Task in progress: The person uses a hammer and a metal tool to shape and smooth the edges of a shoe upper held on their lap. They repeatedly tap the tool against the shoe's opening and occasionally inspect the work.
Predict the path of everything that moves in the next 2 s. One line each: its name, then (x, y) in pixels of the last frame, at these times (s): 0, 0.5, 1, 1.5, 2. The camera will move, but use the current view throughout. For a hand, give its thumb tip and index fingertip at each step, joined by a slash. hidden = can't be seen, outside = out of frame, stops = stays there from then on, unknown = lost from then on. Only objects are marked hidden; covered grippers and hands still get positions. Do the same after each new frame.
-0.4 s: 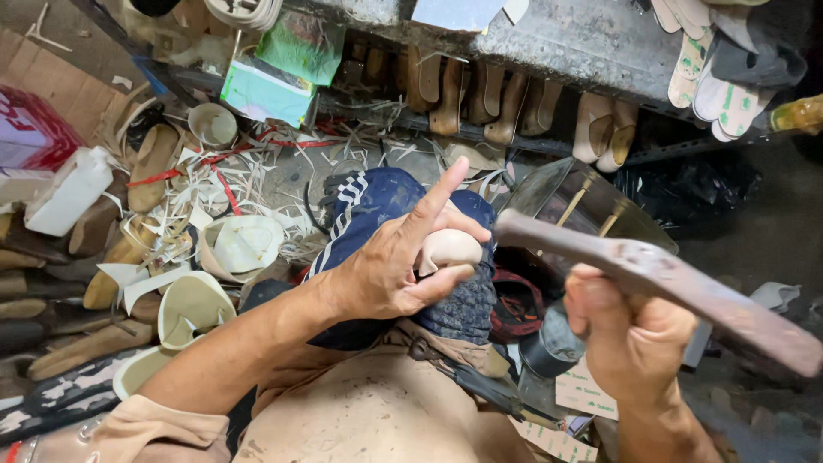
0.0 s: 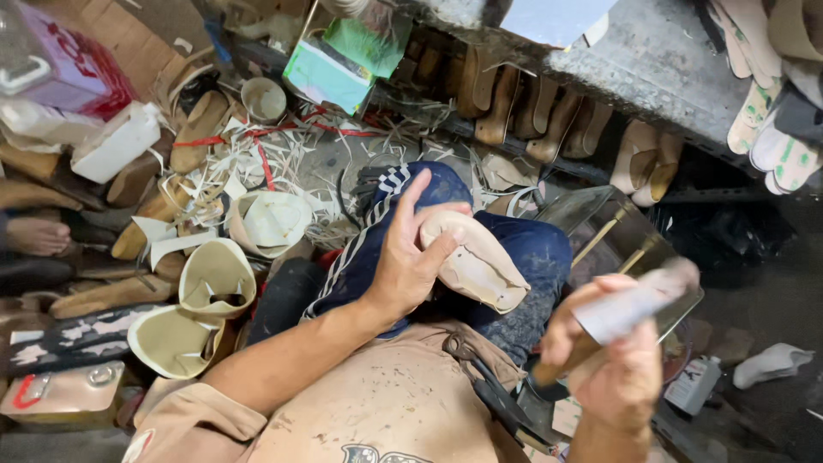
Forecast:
metal cobbler's hammer: (630, 306) (537, 319) (585, 328) (524, 283) (547, 323)
beige shoe upper on a last: (473, 261) (463, 265) (463, 265) (454, 261) (451, 259)
left hand: (463, 237)/(431, 172) (459, 256)/(434, 197) (455, 260)/(432, 199) (454, 260)/(429, 199) (454, 247)/(423, 195)
right hand: (618, 324)/(594, 288) (496, 315)/(502, 300) (503, 307)/(502, 305) (490, 297)/(485, 288) (488, 308)/(493, 310)

